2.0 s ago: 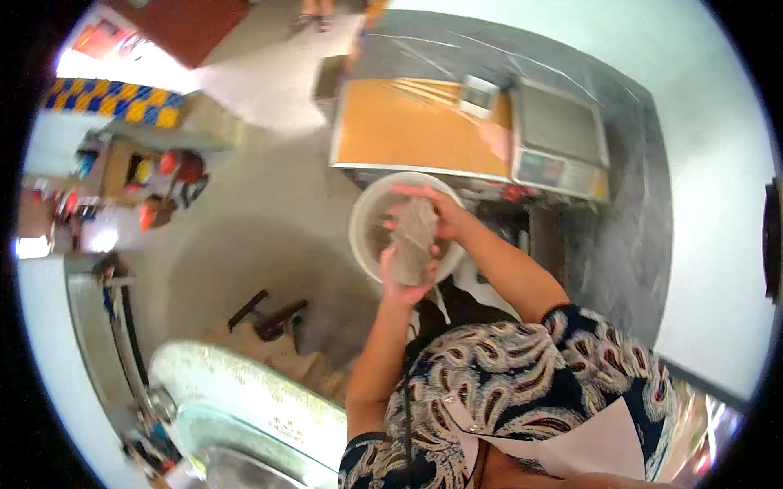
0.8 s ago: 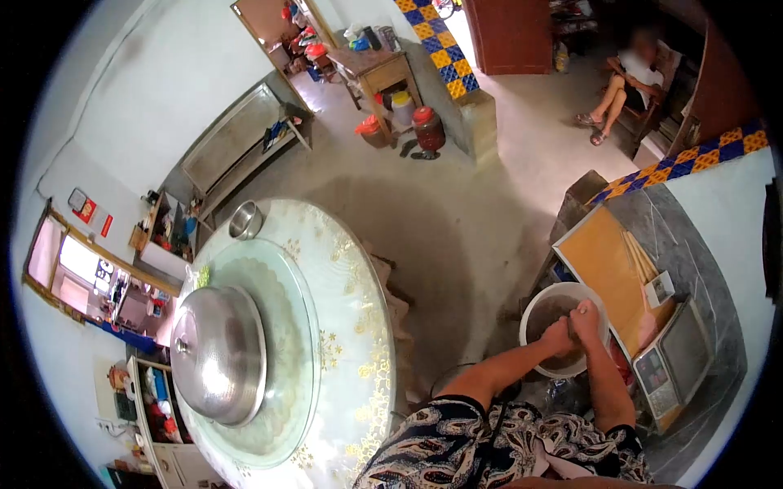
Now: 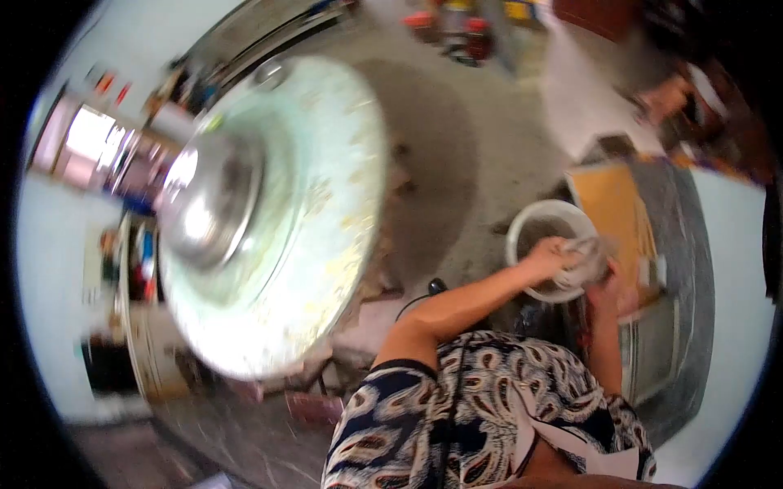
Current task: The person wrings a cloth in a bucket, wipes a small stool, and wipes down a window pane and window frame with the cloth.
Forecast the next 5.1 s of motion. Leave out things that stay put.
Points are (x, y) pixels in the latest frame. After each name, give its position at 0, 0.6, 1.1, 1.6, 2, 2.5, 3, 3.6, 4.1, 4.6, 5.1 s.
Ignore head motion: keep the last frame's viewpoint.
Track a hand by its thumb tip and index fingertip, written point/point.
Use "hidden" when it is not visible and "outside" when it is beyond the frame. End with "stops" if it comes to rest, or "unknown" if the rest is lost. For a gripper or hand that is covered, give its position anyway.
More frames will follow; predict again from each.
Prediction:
beige cleaning cloth: (585, 260) (428, 250) (256, 391) (225, 437) (222, 440) (259, 429) (299, 413) (304, 413) (277, 395) (275, 354) (234, 391)
small dark wooden stool: (316, 407) (316, 407) (316, 407) (316, 407) (316, 407) (316, 407) (316, 407) (303, 395) (302, 398) (283, 360) hidden
left hand: (578, 258)/(575, 254) (395, 312)/(374, 300) (278, 428)/(253, 407) (223, 462)/(217, 458) (221, 472)/(225, 470) (250, 432)/(252, 425) (322, 422)/(326, 429) (335, 413)/(334, 414) (311, 406)/(316, 407) (305, 365)/(306, 365) (298, 373)/(296, 373)
right hand: (612, 257)/(600, 242) (484, 237)/(456, 213) (262, 396)/(255, 376) (232, 411)/(228, 398) (231, 397)/(220, 390) (258, 419)/(260, 418) (311, 419)/(302, 419) (312, 417)/(304, 416) (285, 394)/(269, 386) (279, 355)/(265, 342) (229, 386)/(232, 379)

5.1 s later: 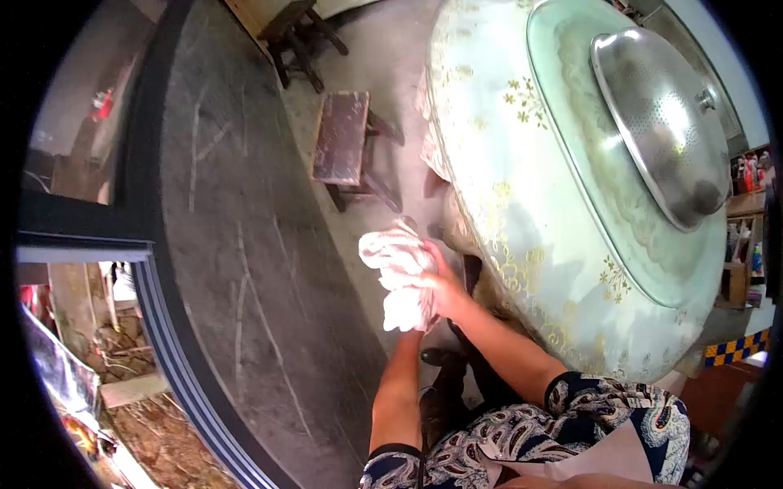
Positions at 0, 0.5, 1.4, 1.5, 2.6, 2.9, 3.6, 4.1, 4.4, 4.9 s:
beige cleaning cloth: (401, 275) (361, 176) (327, 131) (330, 130) (325, 111) (342, 87) (379, 36) (272, 12) (223, 25) (149, 48)
small worn brown wooden stool: (341, 137) (341, 137) (341, 137) (349, 129) (329, 128) (322, 108) (357, 52) (308, 13) (308, 13) hidden
left hand: (433, 301)/(424, 291) (353, 249)/(351, 249) (312, 152)/(323, 163) (312, 158)/(315, 161) (311, 180)/(311, 176) (304, 154)/(302, 152) (363, 110)/(364, 104) (311, 140)/(315, 133) (280, 133)/(283, 127) (235, 61)/(237, 55)
right hand: (417, 275)/(409, 252) (356, 153)/(348, 148) (335, 137)/(329, 123) (340, 137)/(331, 123) (317, 120)/(310, 116) (336, 93)/(351, 83) (367, 47)/(381, 39) outside/(287, 2) (229, 9)/(223, 16) (144, 65)/(143, 42)

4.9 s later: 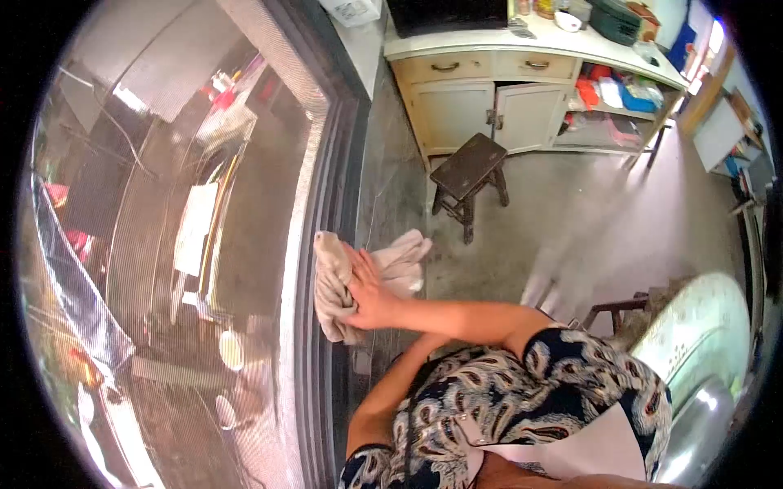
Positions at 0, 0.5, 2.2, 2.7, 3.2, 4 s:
beige cleaning cloth: (349, 281) (383, 96) (328, 310) (281, 50) outside (161, 83)
dark-framed sliding mesh screen: (171, 232) (171, 232) (93, 253) hidden hidden hidden
left hand: (465, 322)/(465, 304) (411, 397)/(397, 390) outside unknown
right hand: (341, 312)/(333, 260) (371, 102)/(372, 107) (352, 322)/(294, 290) unknown

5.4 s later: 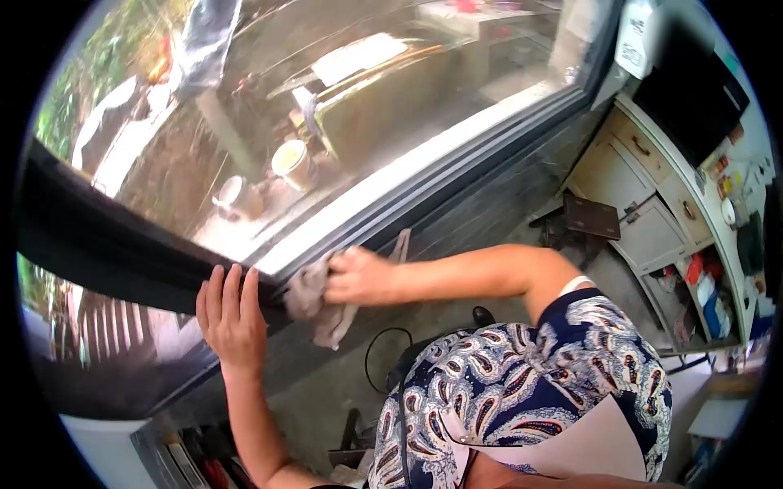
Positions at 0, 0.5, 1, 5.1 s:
beige cleaning cloth: (321, 293) (469, 178) (334, 276) hidden
left hand: (246, 290)/(246, 273) (250, 296)/(249, 275) (270, 273)/(267, 250) unknown
right hand: (344, 292)/(340, 291) (461, 200)/(471, 166) (341, 289)/(317, 280) unknown

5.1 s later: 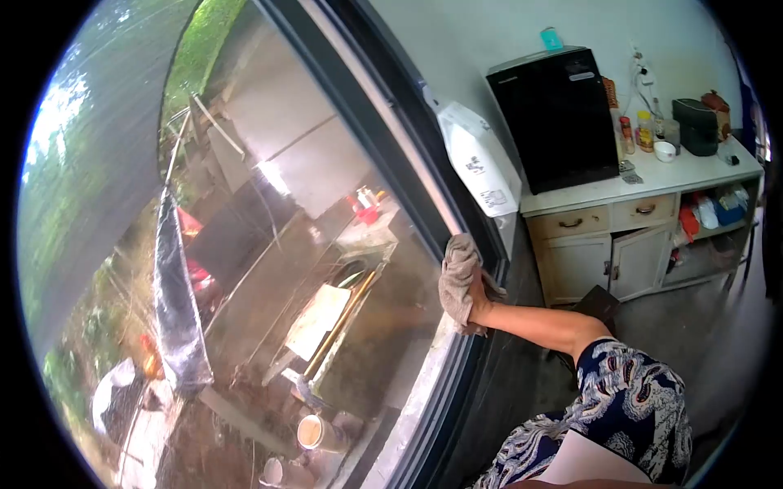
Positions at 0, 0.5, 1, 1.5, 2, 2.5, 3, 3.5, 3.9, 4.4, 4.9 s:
beige cleaning cloth: hidden (290, 106) (302, 313) (289, 341) (100, 317) (331, 480) (418, 168) (510, 227) (512, 235) (506, 289) (469, 340)
dark-framed sliding glass window pane: (208, 244) (208, 244) (208, 244) (208, 244) (208, 244) (208, 244) (208, 244) (208, 244) (248, 360) (216, 367) (156, 426)

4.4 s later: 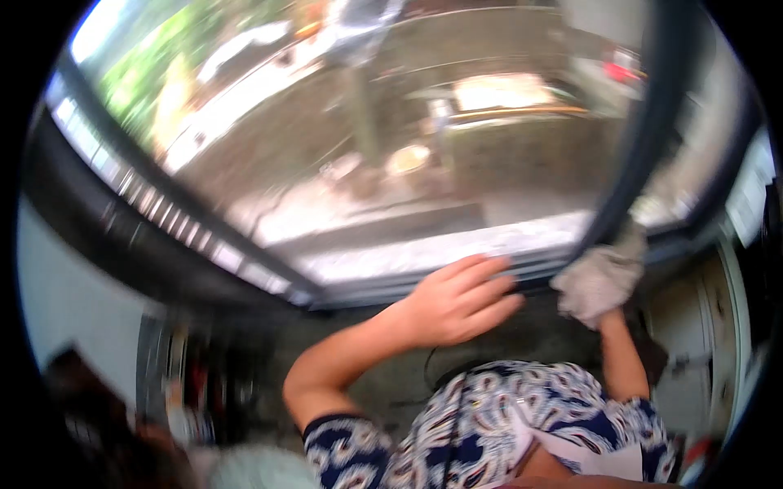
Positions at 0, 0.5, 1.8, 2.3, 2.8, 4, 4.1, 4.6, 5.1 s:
beige cleaning cloth: (599, 279) (545, 276) (569, 210) (543, 179) (504, 137) (696, 152) (715, 178) (536, 193) (644, 213)
dark-framed sliding glass window pane: (355, 98) (260, 117) (84, 172) stops
left hand: (498, 308)/(517, 297) (571, 298)/(588, 290) (342, 236)/(338, 236) unknown
right hand: (619, 241)/(643, 217) (527, 265)/(549, 232) (548, 220)/(526, 218) unknown

